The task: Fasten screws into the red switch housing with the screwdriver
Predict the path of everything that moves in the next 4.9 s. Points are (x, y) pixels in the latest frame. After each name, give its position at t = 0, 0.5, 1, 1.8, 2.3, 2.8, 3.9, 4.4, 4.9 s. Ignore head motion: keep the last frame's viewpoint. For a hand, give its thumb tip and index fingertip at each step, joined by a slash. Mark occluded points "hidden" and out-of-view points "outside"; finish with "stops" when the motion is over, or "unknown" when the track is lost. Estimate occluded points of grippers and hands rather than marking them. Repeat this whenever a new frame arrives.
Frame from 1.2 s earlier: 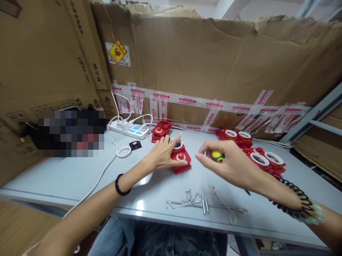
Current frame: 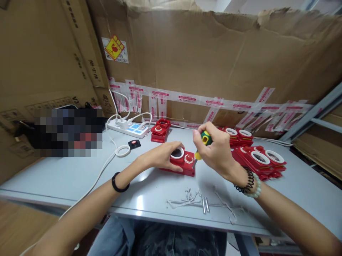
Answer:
green and yellow screwdriver: (201, 148) (200, 150) (202, 149) (199, 151) (201, 150) (200, 149) (203, 150) (204, 149) (207, 154)
right hand: (196, 130)/(200, 137) (197, 144)/(196, 136) (198, 143)/(207, 144) (197, 148)/(196, 143) (200, 146)/(202, 143) (200, 143)/(201, 141) (200, 145)/(200, 137) (203, 145)/(197, 134) (197, 142)/(200, 131)

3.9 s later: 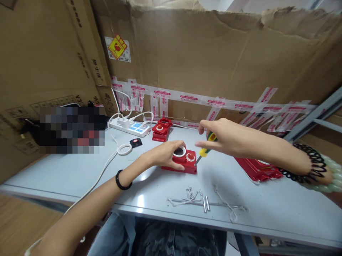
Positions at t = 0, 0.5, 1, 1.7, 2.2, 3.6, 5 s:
green and yellow screwdriver: (205, 149) (206, 148) (208, 153) (221, 160) (227, 175) hidden (249, 172)
red switch housing cover with white ring: (185, 156) (185, 156) (185, 156) (185, 156) (185, 156) (185, 156) (207, 137)
left hand: (184, 170)/(186, 151) (185, 170)/(186, 150) (185, 170)/(186, 151) (184, 170)/(186, 151) (183, 169)/(185, 150) (184, 169)/(186, 150) (181, 156)/(184, 137)
right hand: (202, 144)/(202, 136) (205, 144)/(199, 133) (199, 141)/(202, 130) (207, 143)/(202, 139) (194, 162)/(201, 168) (202, 178)/(200, 180) (211, 151)/(215, 132)

